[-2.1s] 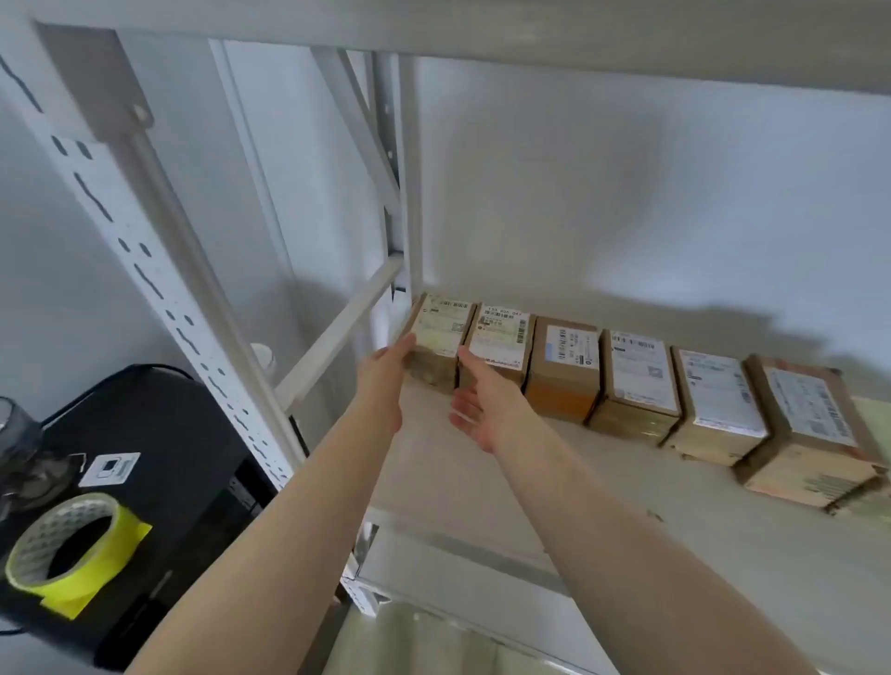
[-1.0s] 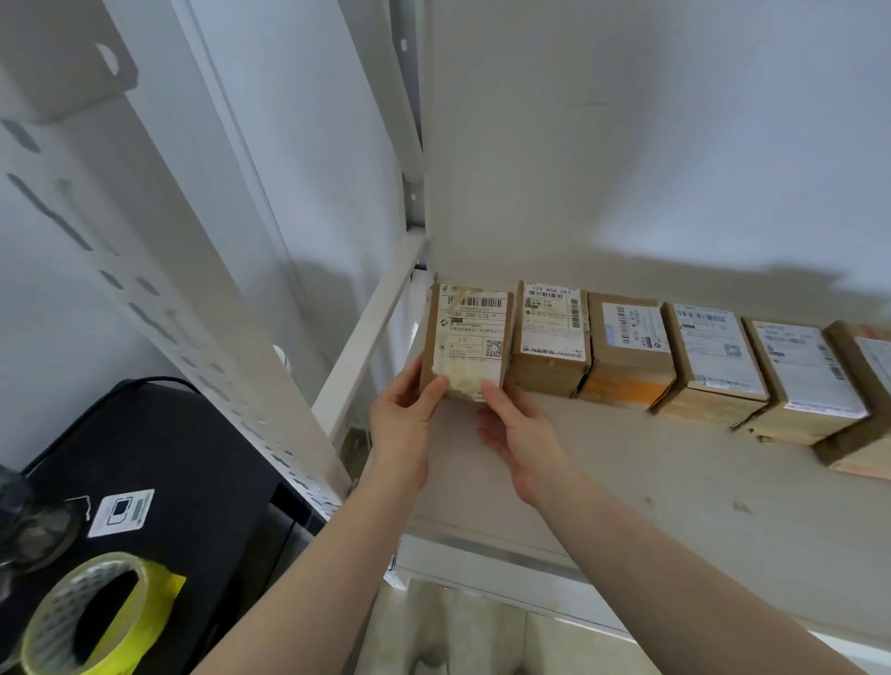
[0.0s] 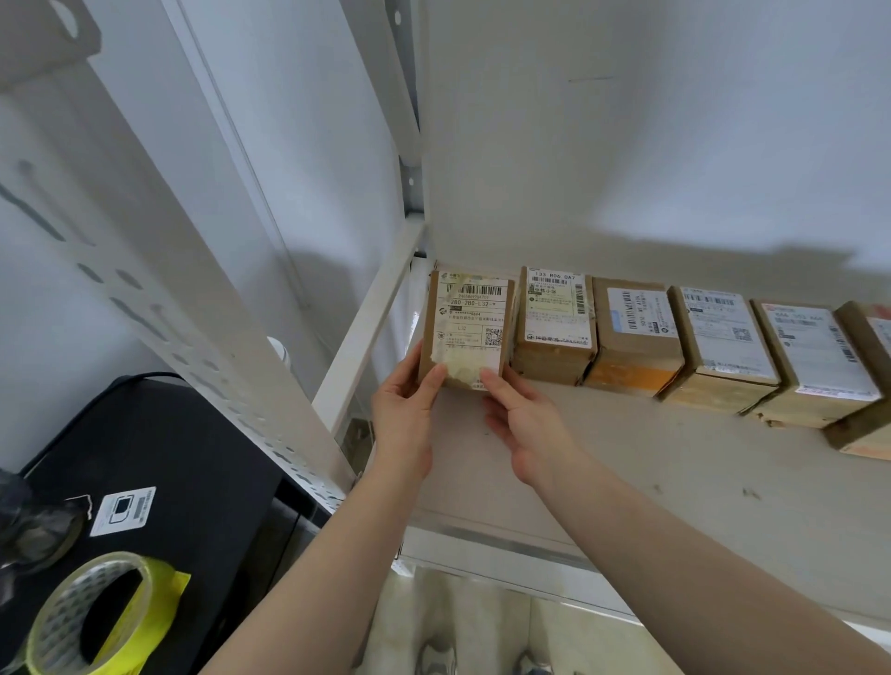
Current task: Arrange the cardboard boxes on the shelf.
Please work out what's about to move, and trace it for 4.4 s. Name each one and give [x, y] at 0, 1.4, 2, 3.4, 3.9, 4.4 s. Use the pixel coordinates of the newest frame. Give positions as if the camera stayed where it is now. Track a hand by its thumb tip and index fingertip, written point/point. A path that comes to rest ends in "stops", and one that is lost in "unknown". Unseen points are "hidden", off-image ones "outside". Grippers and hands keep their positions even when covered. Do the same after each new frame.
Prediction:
cardboard box with yellowish taped label: [468, 327] [463, 310] stops
left hand: [443, 371]/[426, 341] [446, 328]/[433, 317] [442, 319]/[427, 314] [541, 351]/[520, 361] [534, 373]/[524, 365] [531, 374]/[520, 363]
right hand: [479, 374]/[490, 362] [480, 343]/[479, 355] [476, 338]/[473, 355] [548, 359]/[531, 369] [561, 371]/[547, 371] [560, 370]/[556, 367]

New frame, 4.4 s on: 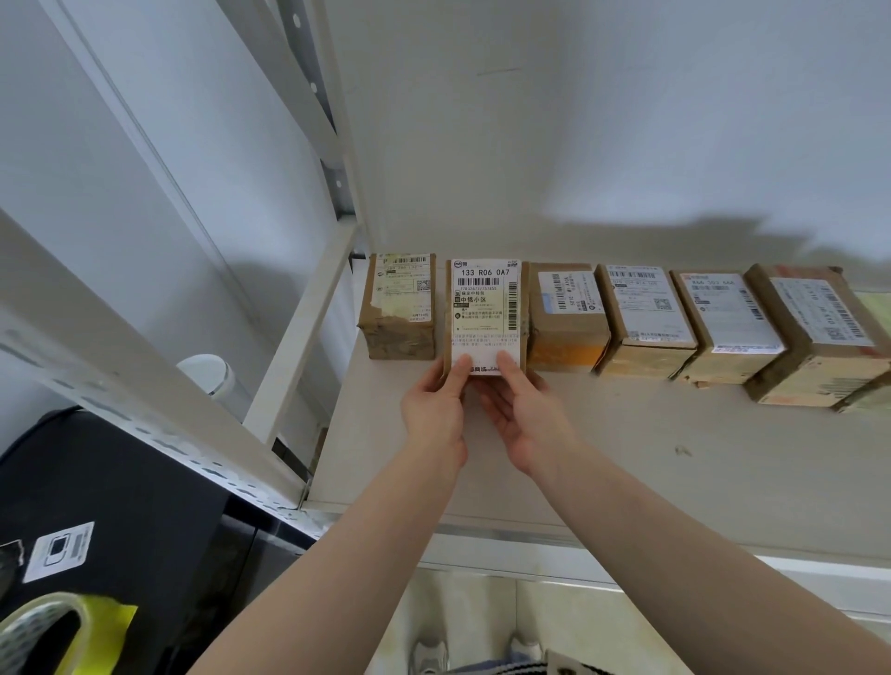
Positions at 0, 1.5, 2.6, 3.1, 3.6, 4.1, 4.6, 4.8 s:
cardboard box with white and yellow label: [486, 316] [464, 300] [481, 294] stops
left hand: [469, 362]/[460, 353] [398, 314]/[405, 331] [481, 334]/[489, 364] [548, 313]/[553, 352] [553, 332]/[527, 360] [538, 359]/[525, 348] [492, 341]/[502, 322] [490, 313]/[508, 295]
right hand: [495, 355]/[494, 354] [481, 313]/[493, 328] [511, 339]/[505, 357] [580, 315]/[565, 349] [575, 341]/[565, 359] [568, 354]/[565, 357] [619, 343]/[610, 337] [635, 350]/[605, 336]

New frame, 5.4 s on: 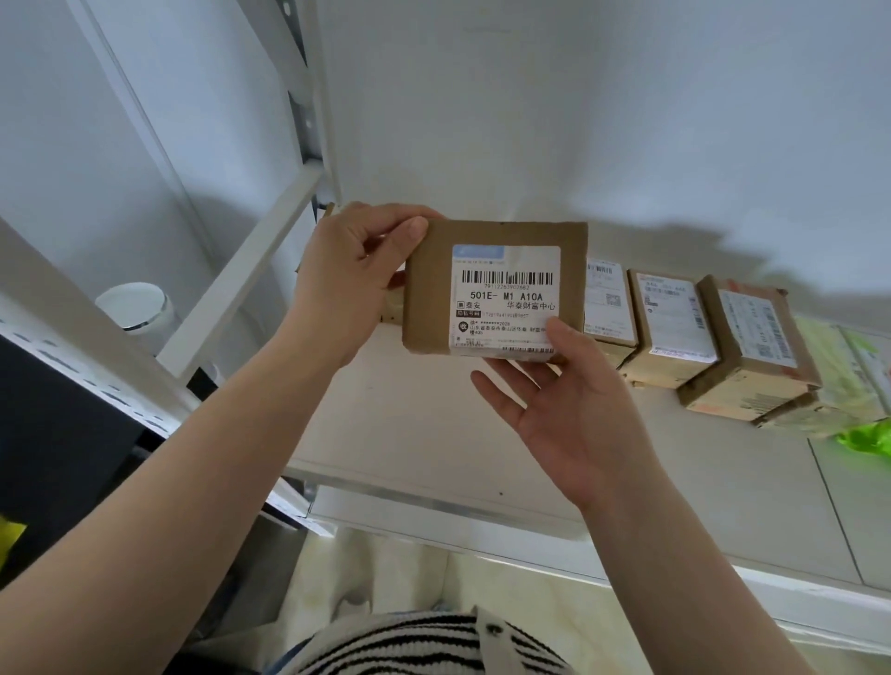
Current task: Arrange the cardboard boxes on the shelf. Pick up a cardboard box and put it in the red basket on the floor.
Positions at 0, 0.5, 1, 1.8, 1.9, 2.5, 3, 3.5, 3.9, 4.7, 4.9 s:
cardboard box with orange tape and blue-white label: [496, 288] [503, 284] [519, 297] [500, 302] [502, 299] [496, 285] stops
cardboard box with white QR code label: [608, 306] [608, 306] [608, 306] [608, 306] [608, 306] [608, 306] [608, 306] [603, 306] [610, 311] [626, 304] [628, 295]
left hand: [415, 221]/[444, 213] [422, 216]/[449, 207] [439, 283]/[448, 294] [464, 319]/[463, 332] [467, 310]/[463, 324] [462, 303]/[457, 318] [493, 319]/[495, 343] [607, 308]/[563, 353] [584, 344]/[581, 339] [588, 352]/[545, 340] [585, 359]/[547, 323]
right hand: [538, 328]/[521, 315] [546, 324]/[527, 311] [552, 313]/[540, 306] [498, 324]/[517, 325] [496, 320]/[501, 332] [492, 307]/[477, 330] [565, 325]/[548, 354] [591, 328]/[572, 351] [596, 350]/[575, 358] [617, 361]/[588, 348] [627, 359]/[589, 340]

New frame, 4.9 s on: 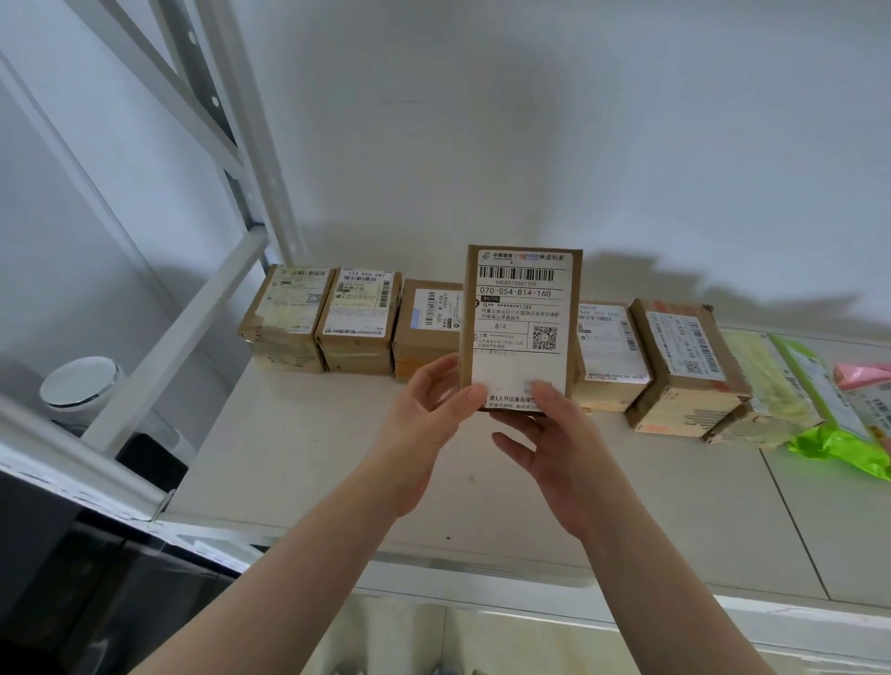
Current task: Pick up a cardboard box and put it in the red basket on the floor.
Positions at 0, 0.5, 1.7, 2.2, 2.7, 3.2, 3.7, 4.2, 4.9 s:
cardboard box with white QR code label: [521, 330] [564, 371] outside hidden hidden outside outside outside outside
left hand: [490, 395]/[469, 361] [519, 432]/[500, 383] outside outside unknown
right hand: [531, 390]/[512, 373] [558, 424]/[558, 384] outside outside unknown

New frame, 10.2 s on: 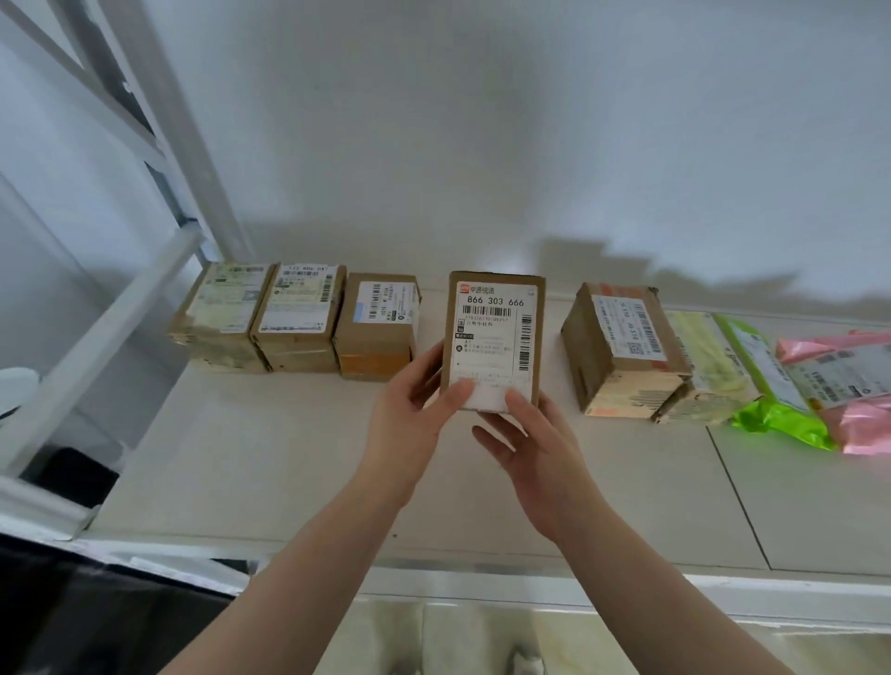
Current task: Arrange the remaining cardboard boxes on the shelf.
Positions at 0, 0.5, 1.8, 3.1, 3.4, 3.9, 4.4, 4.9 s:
cardboard box with white 866 303 666 label: [493, 342] [491, 349] [474, 333] [466, 325] stops
larger cardboard box with red print: [624, 348] [624, 348] [624, 348] [624, 348] [625, 343] [575, 332] [571, 333] [598, 325]
left hand: [466, 385]/[457, 343] [464, 402]/[450, 352] [434, 366]/[433, 347] [549, 384]/[534, 385] [636, 343]/[592, 349] [580, 357]/[572, 348] [557, 355]/[486, 326] [569, 354]/[530, 329]
right hand: [504, 395]/[505, 378] [502, 410]/[502, 378] [490, 341]/[485, 365] [606, 384]/[589, 406] [640, 376]/[624, 391] [629, 365]/[617, 381] [650, 337]/[610, 340] [706, 324]/[641, 313]

